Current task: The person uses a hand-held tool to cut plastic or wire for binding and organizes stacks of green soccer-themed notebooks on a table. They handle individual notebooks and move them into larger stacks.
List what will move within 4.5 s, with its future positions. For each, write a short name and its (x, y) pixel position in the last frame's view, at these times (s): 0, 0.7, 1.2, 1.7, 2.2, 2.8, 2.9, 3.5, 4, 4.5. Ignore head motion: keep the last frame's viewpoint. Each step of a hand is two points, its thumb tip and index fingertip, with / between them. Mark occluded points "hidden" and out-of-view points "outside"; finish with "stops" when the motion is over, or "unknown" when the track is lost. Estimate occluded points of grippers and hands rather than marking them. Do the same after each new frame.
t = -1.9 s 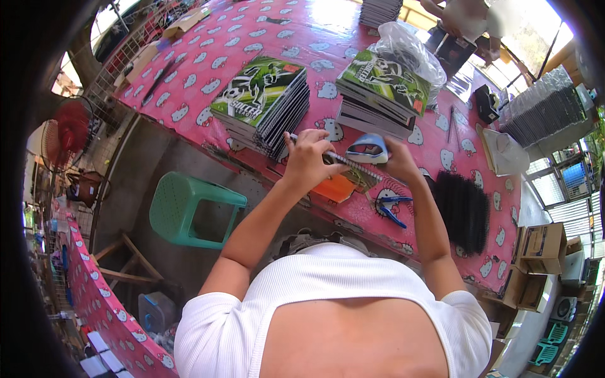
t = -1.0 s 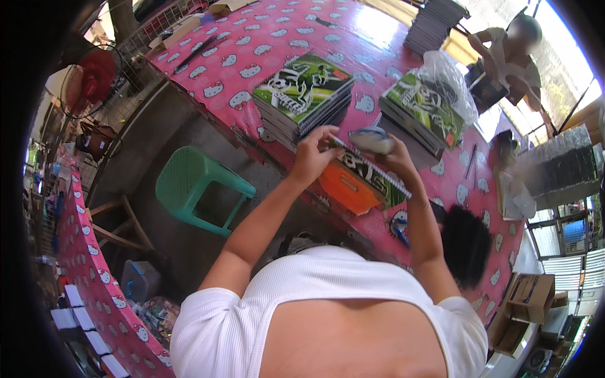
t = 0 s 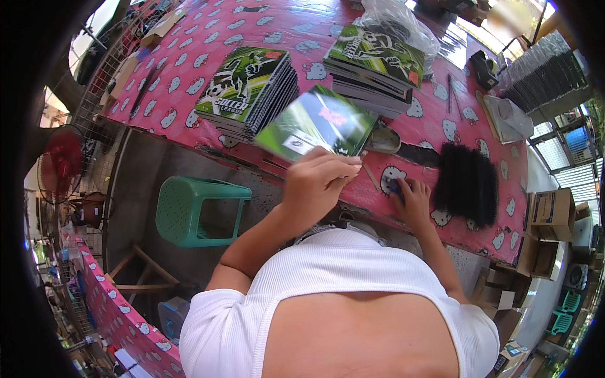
green soccer spiral notebook: (317, 125) (333, 139) (337, 133) (249, 79) (241, 77) stops
green soccer notebook: (376, 54) (376, 54) (376, 54) (376, 54) (385, 57) (356, 134) (341, 141) (334, 150) (321, 145) (325, 147)
blue-handled cutting pliers: (395, 189) (370, 203) (403, 196) stops
left hand: (348, 173)/(346, 166) (350, 176)/(352, 171) (333, 137)/(328, 121) (187, 101)/(206, 91) (205, 85)/(196, 78) (314, 134)/(307, 113) (315, 141)/(300, 110) (349, 160)/(310, 107) (368, 161)/(365, 145) (373, 159)/(369, 151)
right hand: (393, 198)/(401, 179) (375, 201)/(372, 196) (363, 123)/(362, 98) (285, 58)/(287, 48) (419, 76)/(435, 79) (372, 166)/(372, 152) (366, 172)/(368, 155) (429, 155)/(442, 152) (445, 155)/(447, 152) (424, 146)/(426, 142)

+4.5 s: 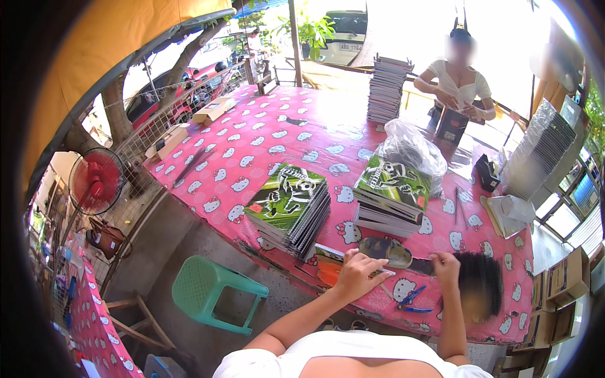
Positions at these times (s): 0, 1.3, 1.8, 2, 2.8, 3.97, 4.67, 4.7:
green soccer notebook: (348, 262) (341, 246) (341, 248) (340, 248) (348, 243) (348, 250) stops
black spiral binding coil: (421, 260) hidden hidden hidden hidden (384, 254) (378, 248) (375, 249)
left hand: (386, 272)/(383, 266) (391, 253)/(382, 250) (385, 262)/(382, 259) (385, 261)/(383, 256) (388, 254)/(383, 249) (381, 262)/(376, 252) (377, 257)/(364, 244) (375, 255)/(361, 244)
right hand: (430, 258)/(432, 254) (389, 260)/(396, 255) (390, 257)/(395, 251) (387, 258)/(393, 252) (386, 256)/(390, 254) (381, 252)/(378, 242) (375, 248)/(367, 239) (375, 249)/(367, 239)

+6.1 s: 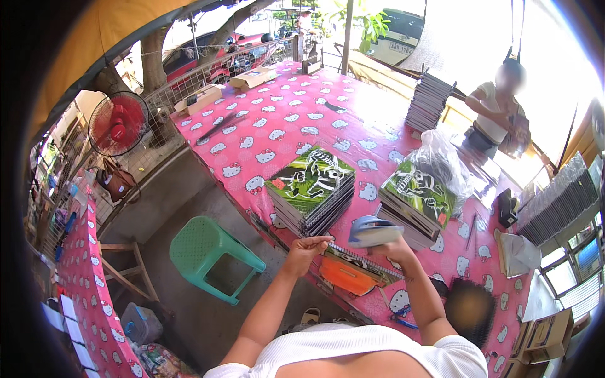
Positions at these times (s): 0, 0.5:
blue slide sandal: (375, 232) (382, 255)
black spiral binding coil: (364, 260) (377, 257)
left hand: (326, 243)/(330, 238) (354, 242)/(346, 237)
right hand: (368, 249)/(363, 233) (400, 296)/(412, 274)

